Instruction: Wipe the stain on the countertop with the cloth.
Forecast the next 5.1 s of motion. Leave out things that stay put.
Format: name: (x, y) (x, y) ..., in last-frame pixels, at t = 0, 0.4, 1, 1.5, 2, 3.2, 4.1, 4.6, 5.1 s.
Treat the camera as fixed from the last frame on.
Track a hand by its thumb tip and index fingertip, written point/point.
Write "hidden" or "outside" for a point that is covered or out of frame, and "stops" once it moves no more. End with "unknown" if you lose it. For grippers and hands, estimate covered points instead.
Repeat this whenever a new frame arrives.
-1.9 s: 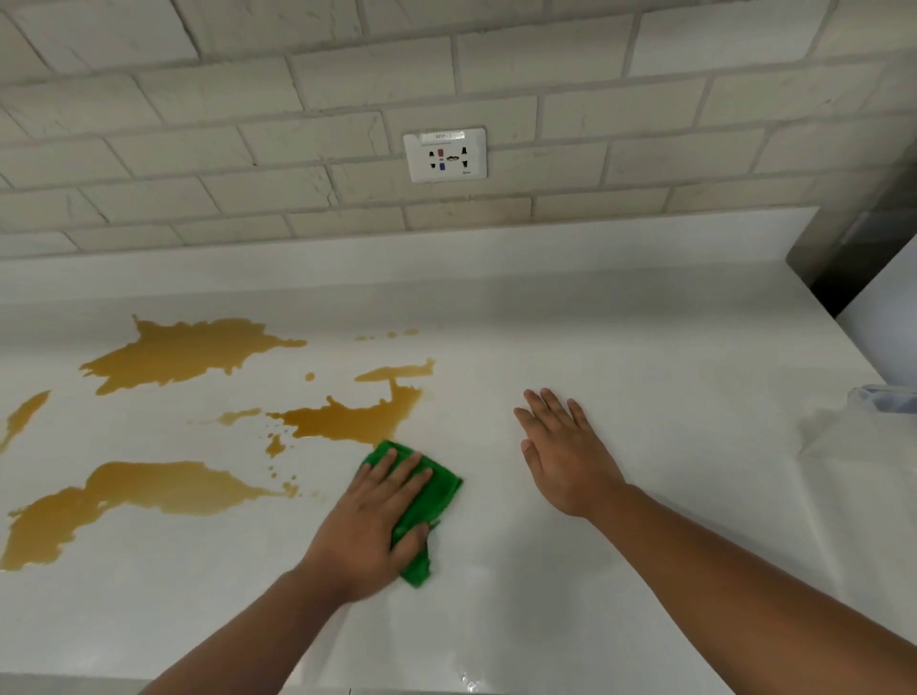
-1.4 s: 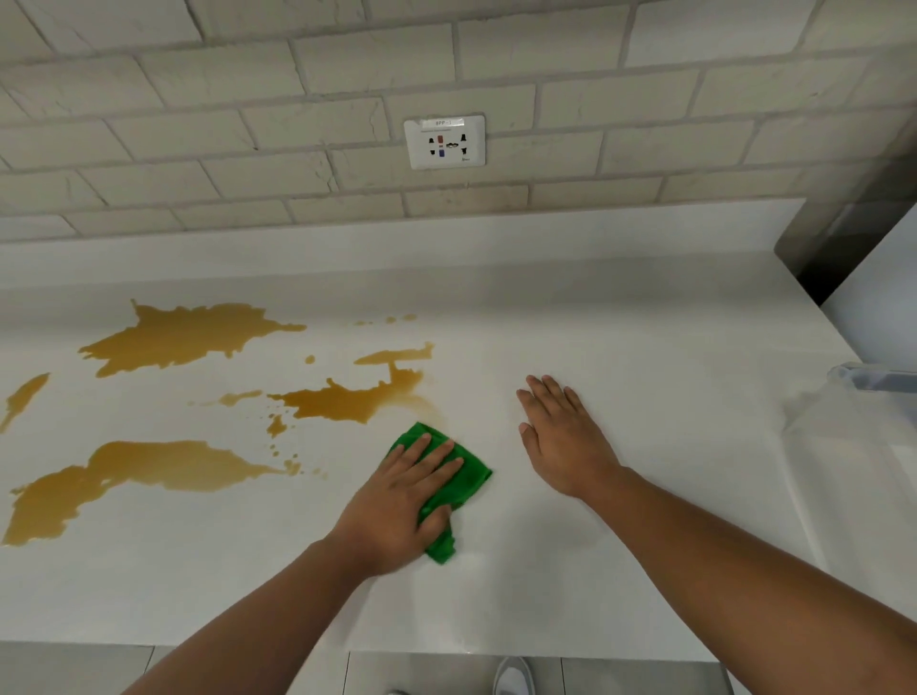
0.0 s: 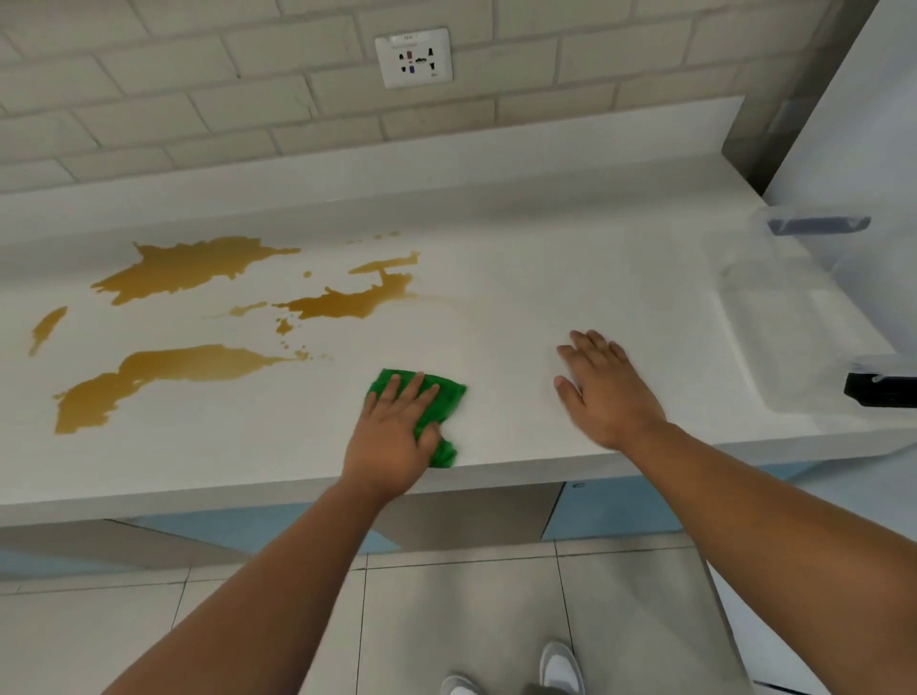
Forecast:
green cloth: (417, 414) (431, 380) (444, 365) (493, 393) (558, 396) (494, 281) (447, 273) (424, 304) (421, 319)
left hand: (432, 425)/(433, 385) (460, 378)/(441, 344) (476, 361)/(452, 331) (508, 409)/(511, 371) (580, 414)/(585, 374) (517, 283)/(522, 261) (458, 278)/(469, 258) (434, 314)/(447, 282) (433, 327)/(450, 303)
right hand: (563, 375)/(565, 344) (558, 376)/(562, 342) (590, 367)/(592, 336) (608, 363)/(605, 337) (613, 360)/(614, 330) (583, 290)/(596, 269) (528, 262)/(525, 251) (495, 264)/(498, 263) (487, 279)/(496, 269)

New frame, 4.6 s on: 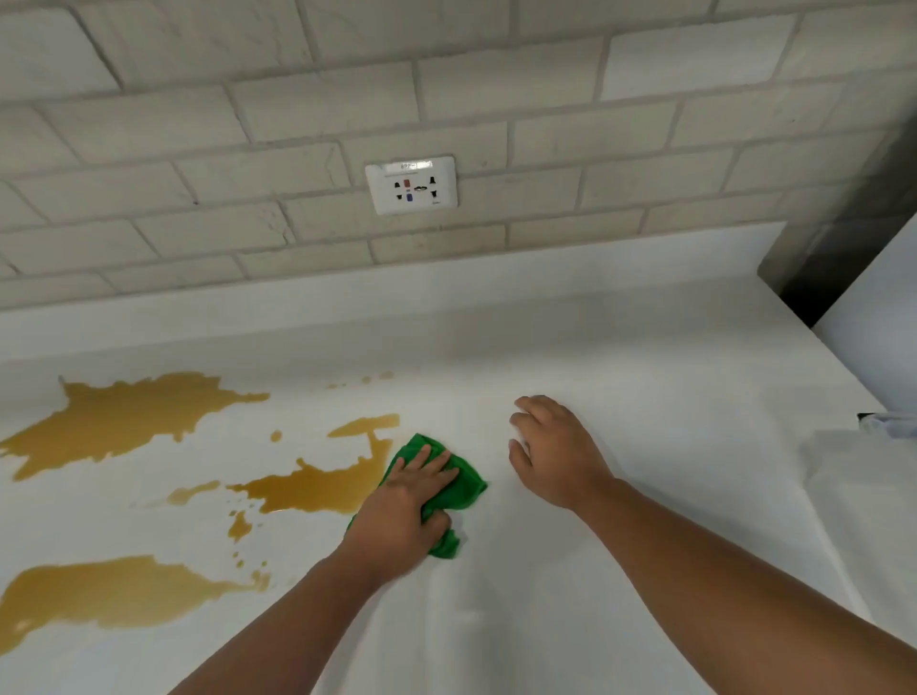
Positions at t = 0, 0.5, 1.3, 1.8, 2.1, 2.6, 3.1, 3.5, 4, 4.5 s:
green cloth: (426, 494) (423, 526) (358, 583) (421, 544) (354, 531) (421, 547) (445, 475) (360, 444) (421, 471) (440, 434)
left hand: (440, 510)/(454, 460) (440, 545)/(461, 495) (379, 595)/(376, 534) (460, 537)/(441, 487) (384, 520)/(360, 475) (439, 562)/(439, 504) (486, 476)/(465, 429) (390, 435)/(364, 407) (445, 470)/(430, 432) (467, 435)/(458, 399)
right hand: (516, 441)/(516, 424) (509, 465)/(515, 433) (508, 502)/(505, 461) (510, 503)/(504, 459) (512, 501)/(504, 460) (519, 467)/(516, 436) (515, 454)/(517, 439) (514, 445)/(513, 417) (512, 448)/(515, 419) (506, 419)/(510, 388)

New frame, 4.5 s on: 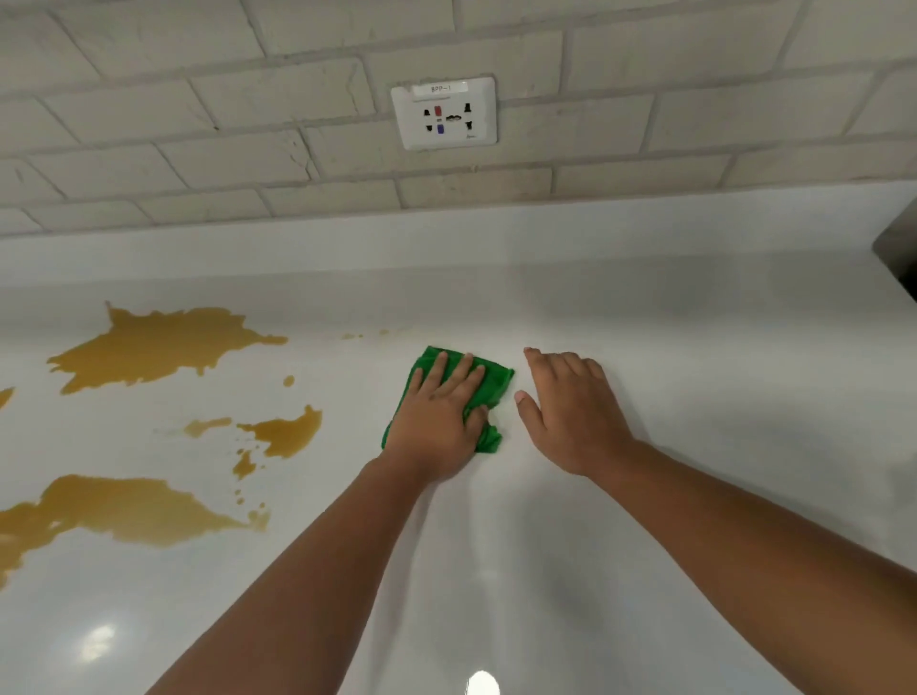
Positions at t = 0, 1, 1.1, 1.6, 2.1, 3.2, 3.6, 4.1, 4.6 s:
green cloth: (451, 400) (389, 334) (427, 333) (393, 312) (499, 328) (395, 466) (316, 496) (314, 491) (286, 445)
left hand: (479, 405)/(475, 364) (415, 327)/(396, 300) (453, 329)/(439, 298) (414, 306)/(401, 281) (520, 336)/(525, 304) (421, 471)/(424, 421) (328, 503)/(347, 456) (328, 502)/(355, 453) (304, 446)/(317, 403)
right hand: (523, 392)/(534, 359) (522, 367)/(536, 342) (522, 368)/(538, 338) (559, 328)/(577, 310) (577, 329)/(593, 306) (467, 439)/(473, 418) (382, 469)/(403, 431) (378, 477)/(394, 430) (367, 505)/(416, 443)

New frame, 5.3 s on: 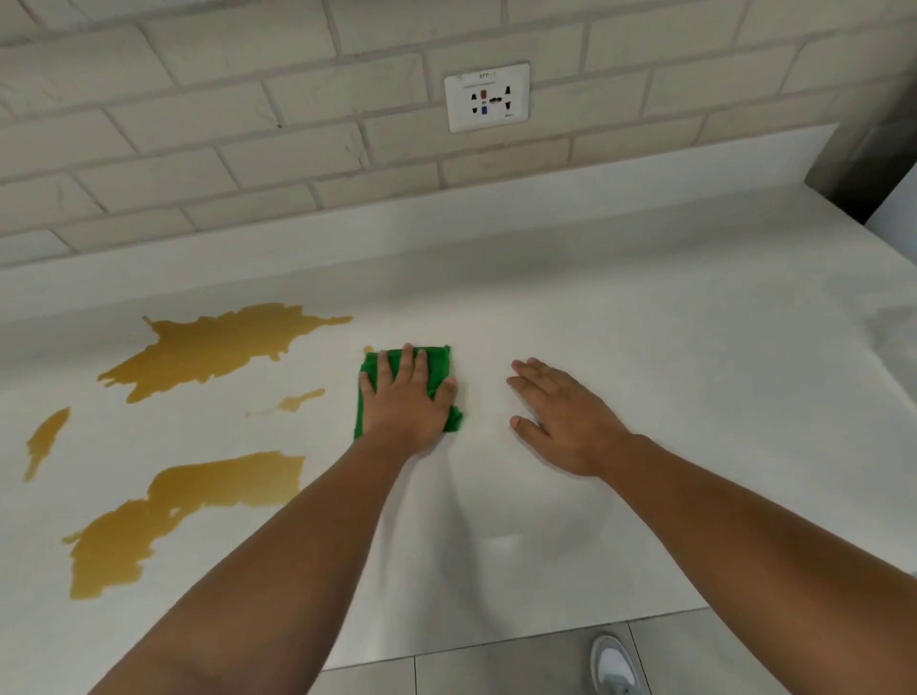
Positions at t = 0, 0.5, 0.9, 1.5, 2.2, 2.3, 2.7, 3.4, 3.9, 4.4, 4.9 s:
green cloth: (407, 391) (356, 407) (442, 401) (434, 367) (398, 327) (418, 336) (373, 329) (347, 381) (390, 469) (486, 537) (522, 530)
left hand: (449, 378)/(421, 352) (378, 395)/(360, 369) (472, 396)/(463, 364) (470, 357)/(449, 327) (433, 315)/(413, 292) (452, 331)/(438, 302) (399, 311)/(376, 294) (373, 366)/(351, 344) (416, 475)/(416, 426) (533, 542)/(517, 480) (568, 510)/(528, 460)
right hand: (516, 414)/(511, 372) (524, 389)/(520, 358) (528, 377)/(523, 347) (515, 359)/(522, 342) (497, 316)/(498, 300) (496, 317)/(498, 300) (494, 317)/(499, 305) (522, 381)/(515, 355) (538, 445)/(535, 400) (613, 497)/(595, 446) (681, 529)/(654, 467)

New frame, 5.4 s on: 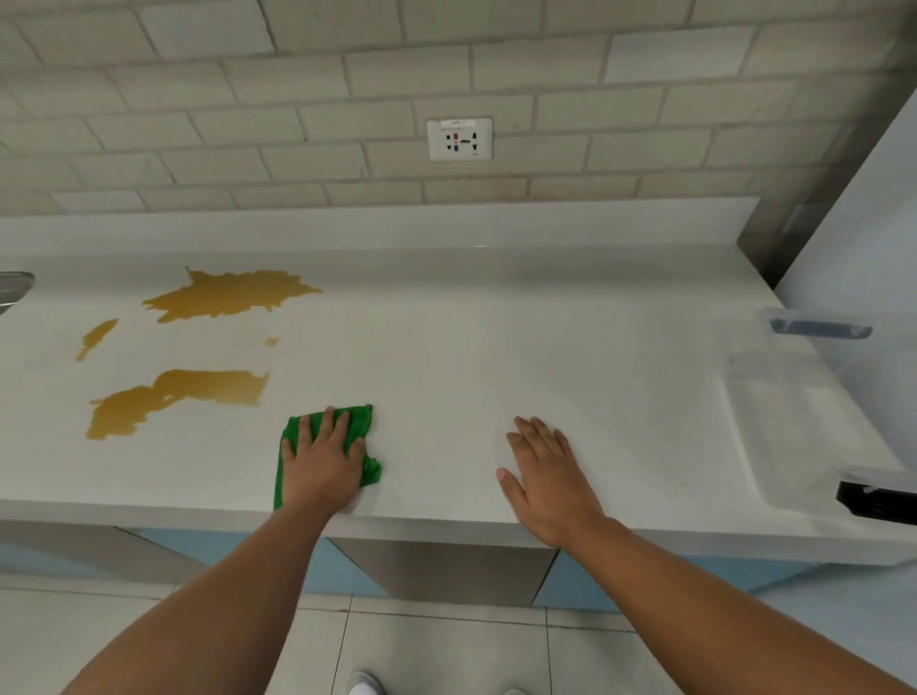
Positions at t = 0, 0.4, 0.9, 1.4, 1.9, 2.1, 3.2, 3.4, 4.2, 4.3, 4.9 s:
green cloth: (328, 453) (478, 445) (481, 425) (424, 376) (497, 342) (436, 359) (639, 363) (655, 327) (656, 267) (622, 268) (468, 295)
left hand: (357, 438)/(342, 412) (491, 423)/(491, 398) (377, 405)/(372, 381) (342, 371)/(336, 351) (349, 356)/(348, 336) (347, 357)/(347, 338) (492, 336)/(487, 319) (507, 319)/(499, 302) (481, 295)/(468, 289) (481, 292)/(468, 287) (377, 288)/(372, 290)
right hand: (502, 466)/(510, 429) (535, 440)/(534, 416) (445, 431)/(455, 393) (392, 388)/(388, 356) (456, 345)/(476, 316) (398, 364)/(414, 333) (599, 363)/(633, 335) (609, 322)/(649, 304) (625, 261)/(651, 247) (591, 264)/(612, 246) (435, 299)/(449, 274)

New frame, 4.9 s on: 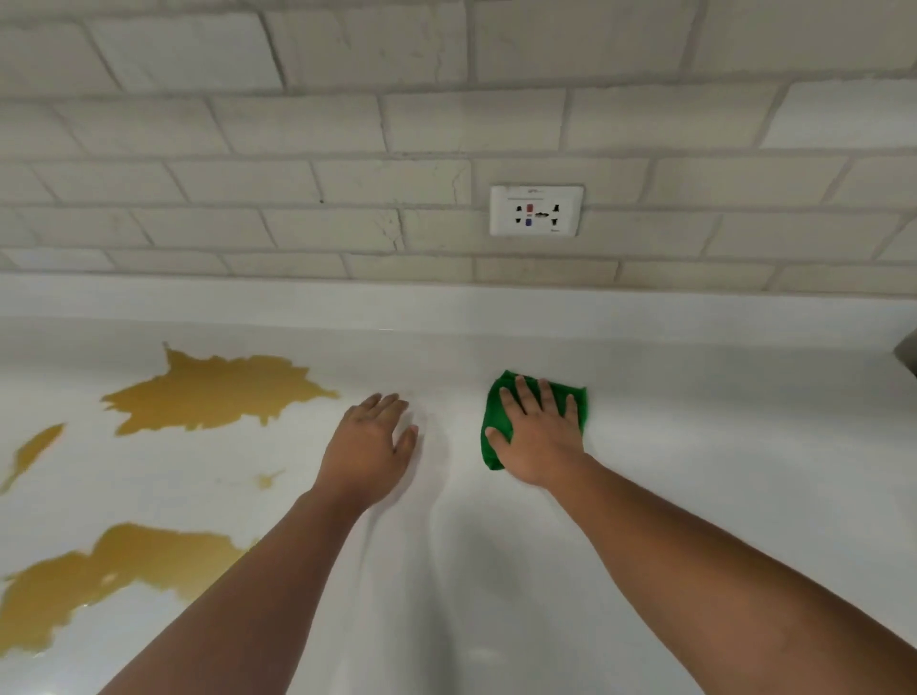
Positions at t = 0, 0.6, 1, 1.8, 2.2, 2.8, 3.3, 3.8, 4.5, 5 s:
green cloth: (533, 420) (342, 422) (355, 432) (338, 417) (251, 464) (246, 483) (253, 452) (208, 435) (227, 433) (287, 478)
left hand: (413, 427)/(402, 413) (168, 479)/(185, 460) (143, 474)/(169, 455) (151, 454)/(161, 454) (225, 447)/(239, 431) (277, 477)/(262, 433) (294, 440)/(276, 406) (235, 418)/(217, 395) (250, 420)/(249, 390) (308, 472)/(327, 439)
right hand: (489, 426)/(505, 384) (294, 428)/(327, 386) (326, 440)/(342, 399) (296, 430)/(319, 384) (252, 460)/(267, 418) (324, 493)/(355, 458) (339, 484)/(368, 446) (359, 471)/(383, 441) (395, 452)/(413, 432) (408, 430)/(428, 409)

